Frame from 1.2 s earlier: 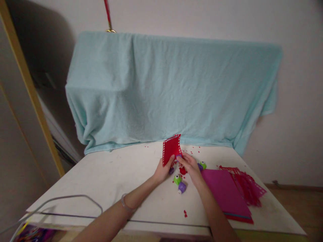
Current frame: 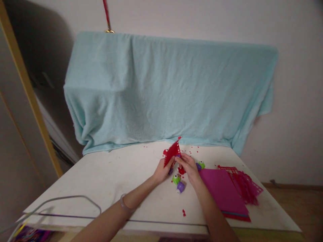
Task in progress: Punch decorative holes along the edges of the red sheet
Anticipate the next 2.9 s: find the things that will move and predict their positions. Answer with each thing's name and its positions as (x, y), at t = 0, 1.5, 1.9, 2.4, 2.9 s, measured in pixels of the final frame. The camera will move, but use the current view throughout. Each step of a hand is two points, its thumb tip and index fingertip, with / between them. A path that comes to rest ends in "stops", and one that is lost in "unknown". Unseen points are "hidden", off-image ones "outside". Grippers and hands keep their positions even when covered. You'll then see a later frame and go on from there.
red sheet with punched edges: (172, 153) (168, 148) stops
small purple craft punch: (178, 158) (183, 155) stops
right hand: (177, 157)/(177, 156) (185, 153)/(184, 152) stops

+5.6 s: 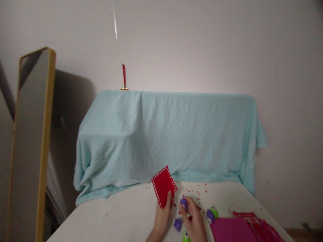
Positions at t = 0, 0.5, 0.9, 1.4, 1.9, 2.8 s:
left hand: (170, 193)/(174, 198) (171, 194)/(171, 191) (170, 194)/(171, 192) (174, 196)/(173, 194) (171, 194)/(170, 191) (173, 194)/(173, 197)

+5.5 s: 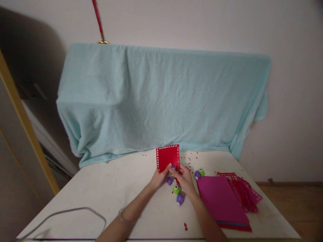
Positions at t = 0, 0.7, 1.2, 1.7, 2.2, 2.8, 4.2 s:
red sheet with punched edges: hidden (169, 158) (167, 157) (168, 156) (167, 157) (167, 157) (157, 155)
small purple craft punch: (174, 169) (174, 169) (173, 168) (173, 169) (173, 168) (173, 167) (179, 172)
right hand: (172, 169)/(172, 165) (172, 169)/(172, 166) (172, 168)/(172, 166) (171, 168)/(171, 165) (172, 169)/(171, 168) (172, 168)/(171, 169) (179, 167)/(180, 168)

